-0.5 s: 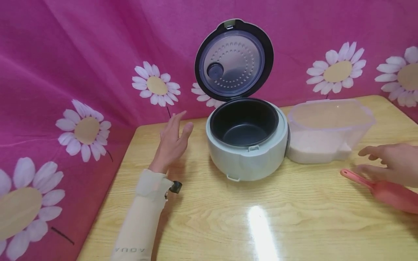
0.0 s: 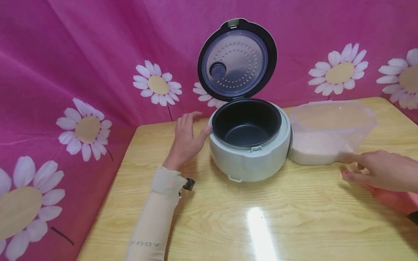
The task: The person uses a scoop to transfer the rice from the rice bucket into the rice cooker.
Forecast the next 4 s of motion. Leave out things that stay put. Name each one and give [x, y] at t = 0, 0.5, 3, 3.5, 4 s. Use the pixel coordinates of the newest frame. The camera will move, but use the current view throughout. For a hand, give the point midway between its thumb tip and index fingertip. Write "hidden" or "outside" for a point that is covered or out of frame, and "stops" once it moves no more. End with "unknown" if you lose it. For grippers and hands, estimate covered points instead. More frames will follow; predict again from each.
pink plastic scoop: [390, 197] [390, 197] [356, 114] [355, 114] [353, 113]
right hand: [337, 170] [338, 175] [394, 67] unknown

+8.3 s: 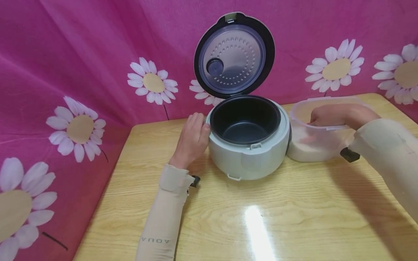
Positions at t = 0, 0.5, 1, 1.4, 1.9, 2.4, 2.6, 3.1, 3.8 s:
pink plastic scoop: [312, 137] [310, 138] [309, 136] [307, 135] [310, 125] [312, 120] [312, 118] [315, 113] [325, 109]
right hand: [308, 132] [307, 131] [308, 132] [309, 128] [312, 124] [316, 120] [319, 118] [326, 113] [336, 108]

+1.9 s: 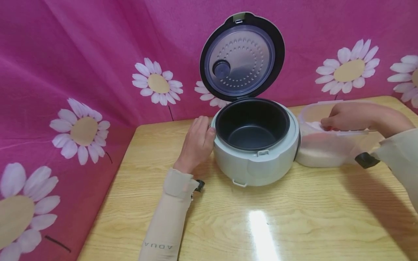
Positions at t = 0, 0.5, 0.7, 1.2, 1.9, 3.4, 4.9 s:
pink plastic scoop: [320, 130] [322, 124] [323, 122] [326, 117] [337, 113] [304, 101] [270, 98]
right hand: [322, 128] [327, 124] [330, 122] [337, 117] [349, 112] [321, 103] [282, 100]

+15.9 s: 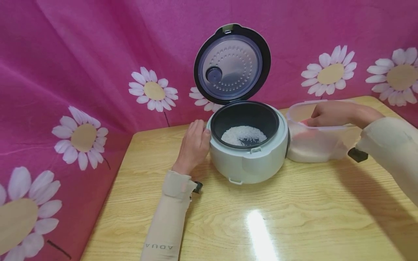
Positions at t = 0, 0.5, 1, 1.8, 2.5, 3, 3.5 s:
pink plastic scoop: [304, 129] [304, 124] [309, 120] [319, 111] [312, 108] [291, 106] [281, 108]
right hand: [309, 127] [308, 123] [314, 119] [327, 111] [322, 110] [301, 107] [292, 106]

